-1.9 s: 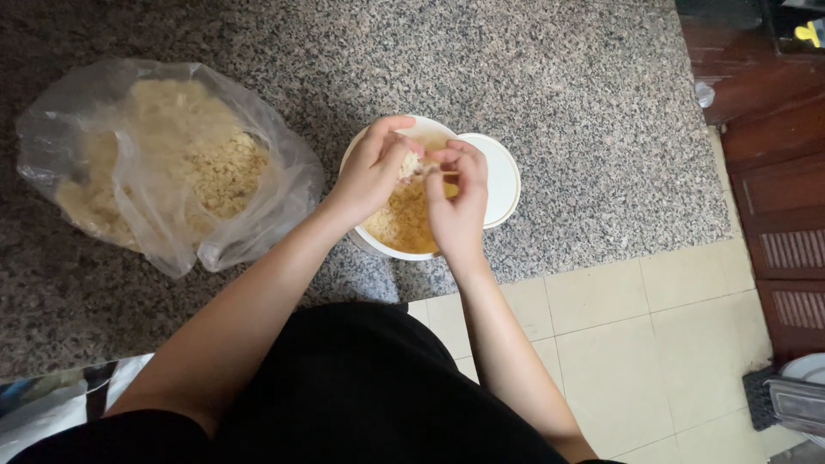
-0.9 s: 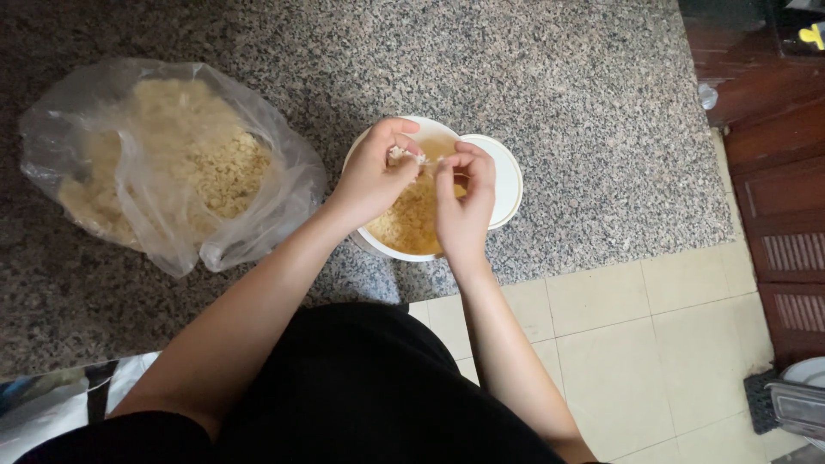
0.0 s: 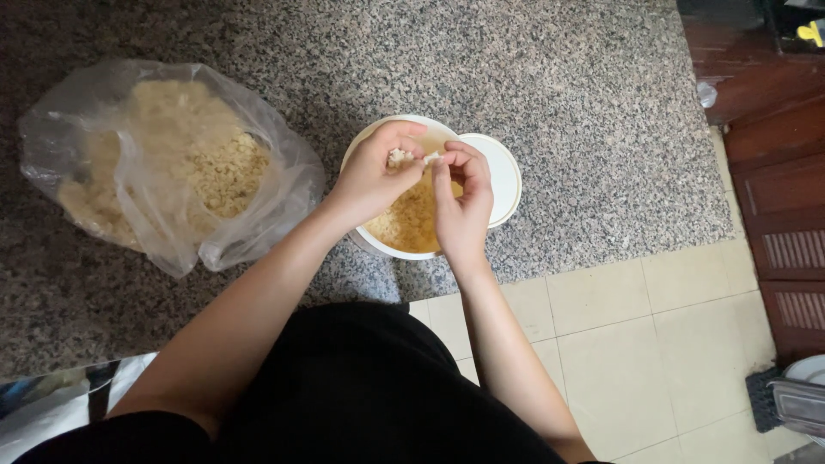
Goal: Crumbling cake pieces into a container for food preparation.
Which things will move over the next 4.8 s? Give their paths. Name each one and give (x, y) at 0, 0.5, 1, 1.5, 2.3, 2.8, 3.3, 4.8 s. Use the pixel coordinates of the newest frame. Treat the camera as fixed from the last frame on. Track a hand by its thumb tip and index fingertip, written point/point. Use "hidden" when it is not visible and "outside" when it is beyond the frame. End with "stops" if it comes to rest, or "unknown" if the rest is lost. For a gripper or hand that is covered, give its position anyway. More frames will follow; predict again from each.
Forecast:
left hand: (423, 169)/(426, 137) (413, 160)/(418, 137) (413, 164)/(420, 138) (412, 157)/(416, 134) (405, 138)/(413, 123) (397, 163)/(402, 116) (412, 166)/(412, 122) (411, 169)/(411, 122)
right hand: (438, 160)/(439, 162) (472, 159)/(469, 159) (452, 159)/(449, 161) (463, 160)/(459, 160) (423, 163)/(424, 167) (414, 175)/(425, 165) (428, 168)/(430, 167) (430, 165)/(434, 150)

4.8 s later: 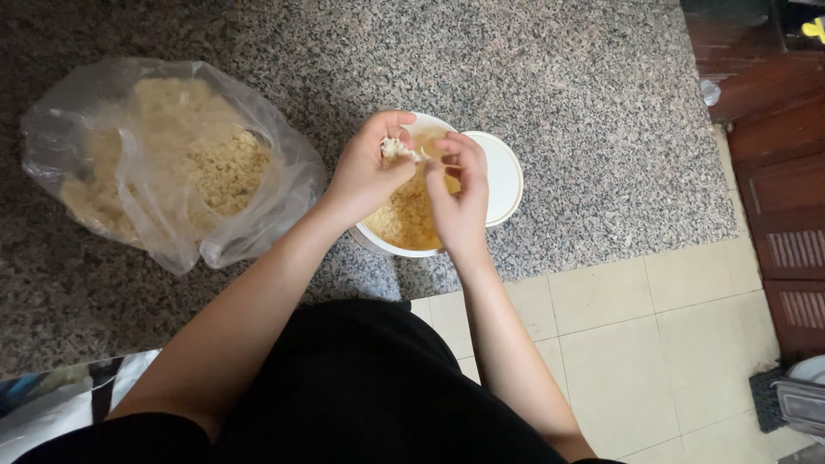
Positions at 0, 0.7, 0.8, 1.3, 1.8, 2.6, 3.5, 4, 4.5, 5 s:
left hand: (410, 167)/(410, 119) (410, 162)/(408, 113) (411, 161)/(407, 114) (417, 158)/(408, 114) (413, 161)/(407, 114) (407, 168)/(408, 115) (410, 168)/(407, 117) (409, 160)/(408, 119) (408, 159)/(409, 122) (417, 152)/(424, 141)
right hand: (429, 162)/(433, 148) (431, 166)/(435, 153) (422, 165)/(424, 162) (424, 164)/(425, 163) (422, 165)/(424, 166) (429, 165)/(430, 164) (416, 161)/(420, 153) (432, 157)/(429, 164) (420, 162)/(422, 160) (442, 158)/(441, 155)

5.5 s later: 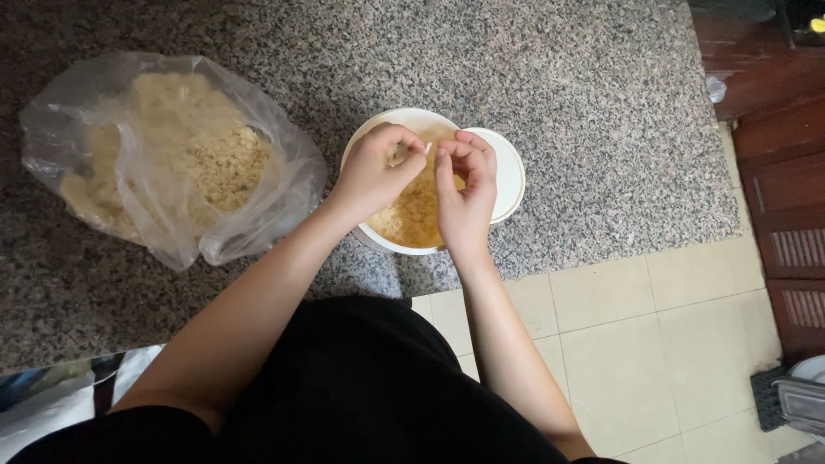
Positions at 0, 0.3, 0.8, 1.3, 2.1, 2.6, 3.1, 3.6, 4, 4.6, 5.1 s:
pale crumbly cake piece: (396, 155) (400, 154) (393, 151) (408, 150) (407, 141) (411, 148) (400, 151) (403, 145) (398, 150) stops
left hand: (427, 157)/(423, 152) (429, 162)/(423, 154) (419, 151)/(419, 146) (400, 123)/(417, 120) (395, 154)/(405, 108) (422, 157)/(432, 137) (420, 150)/(425, 146) (405, 151)/(416, 124) (432, 155)/(429, 146) (430, 156)/(427, 152) (426, 156)/(422, 151)
right hand: (440, 153)/(439, 148) (432, 157)/(433, 157) (469, 154)/(464, 155) (418, 164)/(423, 154) (403, 170)/(420, 165) (435, 156)/(434, 154) (450, 154)/(451, 151) (419, 163)/(427, 156) (436, 152)/(436, 147) (431, 153)/(431, 152) (452, 152)/(448, 153)

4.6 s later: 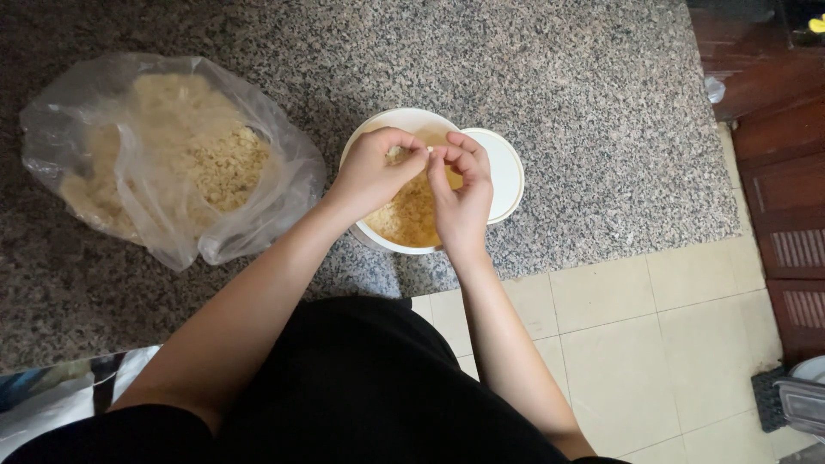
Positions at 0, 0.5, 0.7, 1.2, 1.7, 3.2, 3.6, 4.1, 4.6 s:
left hand: (429, 158)/(426, 153) (425, 157)/(420, 153) (425, 154)/(420, 151) (391, 136)/(412, 122) (411, 153)/(413, 123) stops
right hand: (430, 155)/(430, 154) (450, 154)/(446, 155) (448, 151)/(443, 153) (433, 159)/(433, 155) (430, 159)/(432, 160) (432, 158)/(434, 160) (429, 160)/(441, 142) (444, 158)/(449, 146) (445, 155)/(445, 157)

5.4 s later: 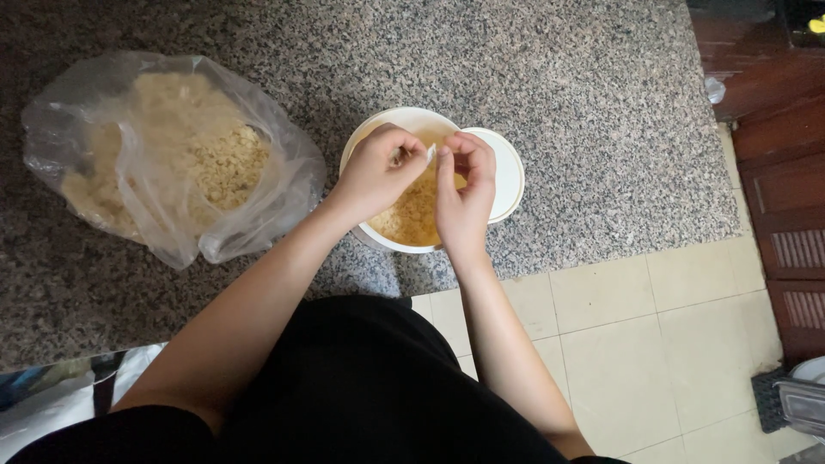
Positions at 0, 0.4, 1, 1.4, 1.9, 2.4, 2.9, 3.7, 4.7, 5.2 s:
left hand: (426, 160)/(422, 155) (425, 161)/(419, 156) (390, 135)/(412, 112) (395, 156)/(410, 110) (405, 153)/(409, 108) (421, 153)/(427, 134) (429, 155)/(424, 151) (427, 164)/(424, 165) (429, 154)/(427, 152) (425, 158)/(422, 157)
right hand: (447, 147)/(448, 143) (435, 155)/(434, 157) (427, 154)/(428, 152) (413, 166)/(417, 161) (420, 164)/(433, 150) (435, 154)/(434, 155) (430, 158)/(432, 157) (454, 157)/(453, 160) (432, 155)/(433, 157) (451, 153)/(449, 157)

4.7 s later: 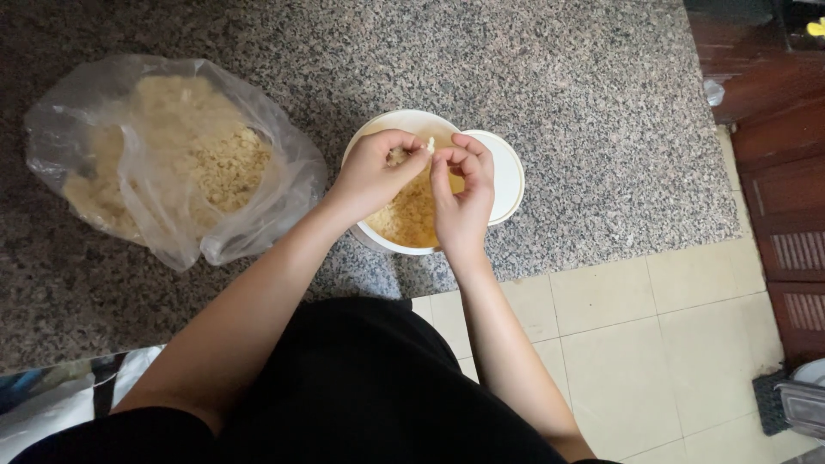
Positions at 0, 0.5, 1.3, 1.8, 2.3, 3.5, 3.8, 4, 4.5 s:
left hand: (431, 156)/(429, 153) (427, 160)/(424, 159) (429, 163)/(426, 159) (425, 151)/(423, 146) (426, 164)/(423, 162) (390, 149)/(406, 108) (400, 161)/(409, 109) (399, 163)/(407, 110) (404, 156)/(409, 112)
right hand: (434, 156)/(435, 159) (453, 155)/(451, 159) (434, 160)/(436, 159) (445, 154)/(444, 159) (425, 164)/(428, 164) (398, 180)/(415, 162) (413, 170)/(419, 167) (409, 173)/(419, 167) (409, 170)/(421, 154)

